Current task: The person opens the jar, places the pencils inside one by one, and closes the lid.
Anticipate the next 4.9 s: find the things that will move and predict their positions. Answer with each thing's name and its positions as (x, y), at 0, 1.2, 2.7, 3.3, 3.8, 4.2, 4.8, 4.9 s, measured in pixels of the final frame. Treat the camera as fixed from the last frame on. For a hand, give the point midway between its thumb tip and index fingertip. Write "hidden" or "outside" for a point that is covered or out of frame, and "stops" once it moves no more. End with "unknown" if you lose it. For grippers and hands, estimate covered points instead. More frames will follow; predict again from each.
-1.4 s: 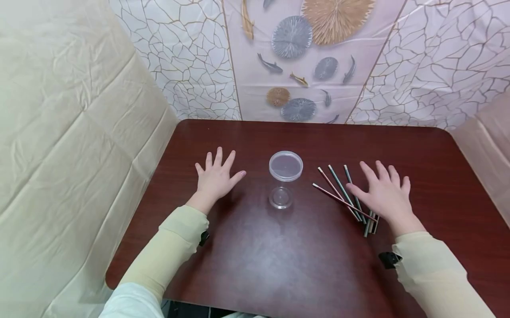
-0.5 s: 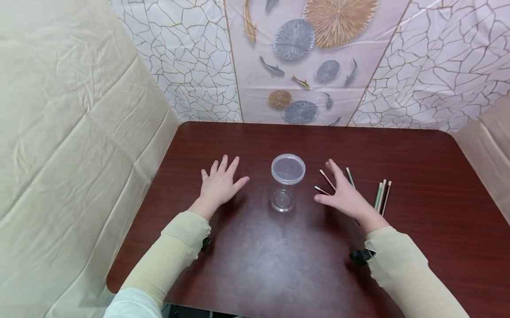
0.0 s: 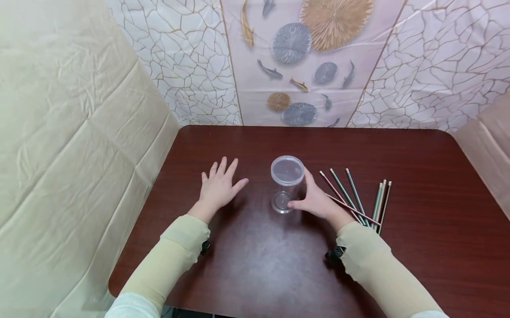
clear plastic jar: (284, 193) (284, 192) (283, 203) (281, 207) (282, 209) stops
round clear jar lid: (287, 170) (286, 171) (285, 182) (281, 182) (283, 184) (285, 184) stops
right hand: (299, 183) (291, 190) (295, 181) (279, 180) (280, 184) (284, 182) (287, 187) (287, 188)

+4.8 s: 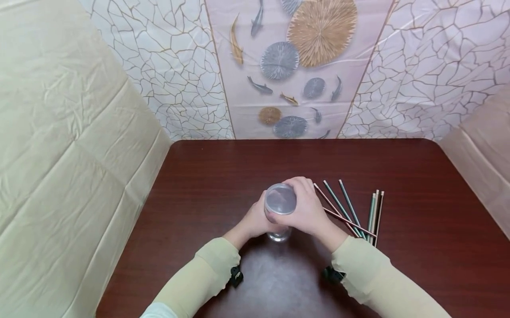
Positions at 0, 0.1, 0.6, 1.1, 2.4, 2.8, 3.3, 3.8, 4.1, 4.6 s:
clear plastic jar: (279, 223) (279, 223) (282, 230) (272, 218) (268, 216) (269, 217) (269, 218) (270, 221) (271, 218) (271, 217)
round clear jar lid: (280, 199) (280, 199) (286, 204) (286, 201) (293, 208) (293, 207) (294, 208) (296, 215) (296, 212) (296, 209)
left hand: (286, 207) (287, 208) (291, 214) (286, 210) (281, 216) (282, 215) (282, 217) (284, 222) (284, 218) (285, 216)
right hand: (280, 200) (280, 202) (284, 206) (293, 195) (298, 197) (295, 199) (292, 207) (294, 213) (301, 198) (295, 206)

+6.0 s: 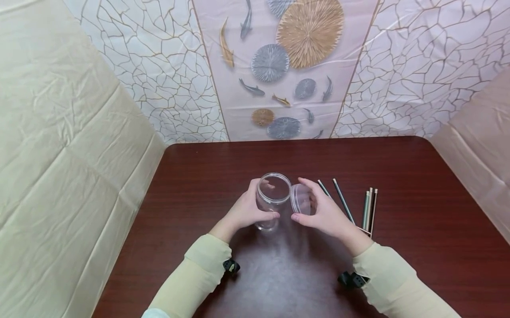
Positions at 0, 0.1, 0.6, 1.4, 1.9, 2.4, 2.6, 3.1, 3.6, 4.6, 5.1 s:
round clear jar lid: (302, 200) (301, 200) (303, 200) (315, 226) (322, 240) (320, 245) stops
red striped pencil: (363, 231) (363, 231) (363, 231) (363, 231) (363, 231) (363, 231) (363, 231) (363, 231) (363, 231) (349, 212) (349, 211)
right hand: (299, 197) (300, 198) (303, 198) (317, 227) (324, 241) (321, 247) (321, 246) (338, 228) (356, 218) (354, 223) (355, 217)

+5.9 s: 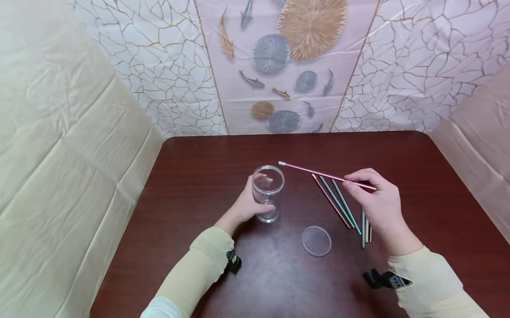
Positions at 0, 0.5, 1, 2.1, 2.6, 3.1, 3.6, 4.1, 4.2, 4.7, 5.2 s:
red striped pencil: (328, 175) (307, 181) (296, 178) (278, 182) (278, 183) (279, 183) (270, 183) stops
right hand: (348, 180) (328, 179) (313, 176) (286, 175) (285, 180) (289, 180) (305, 177) (332, 176) (336, 176) (345, 181) (351, 198)

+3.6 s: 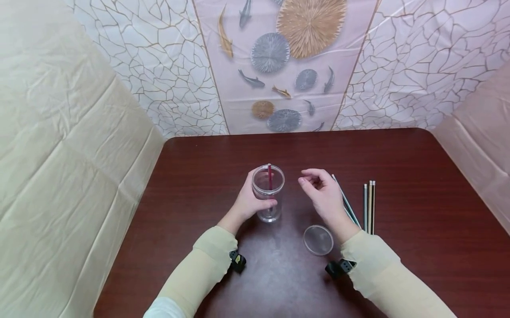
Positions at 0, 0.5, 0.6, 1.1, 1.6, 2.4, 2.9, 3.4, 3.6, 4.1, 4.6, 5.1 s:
teal striped pencil: (347, 202) (347, 202) (347, 202) (347, 202) (347, 202) (346, 196) (341, 179) (309, 185) (303, 188) (294, 181) (289, 180) (289, 174)
right hand: (305, 176) (333, 175) (337, 175) (347, 180) (352, 196) (352, 200) (347, 185) (321, 189) (316, 191) (306, 182) (298, 183) (303, 170)

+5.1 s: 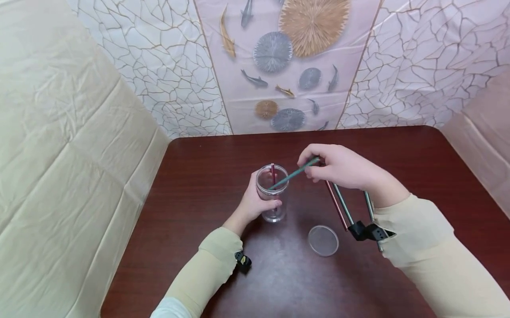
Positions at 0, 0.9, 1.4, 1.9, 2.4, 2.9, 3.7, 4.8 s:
teal striped pencil: (292, 175) (278, 191) stops
pair of red and green pencils: (339, 203) (339, 203) (339, 203) (339, 203) (357, 202) (352, 204) (354, 205) (367, 207)
right hand: (307, 170) (340, 187) (349, 191) (349, 196) (343, 202) stops

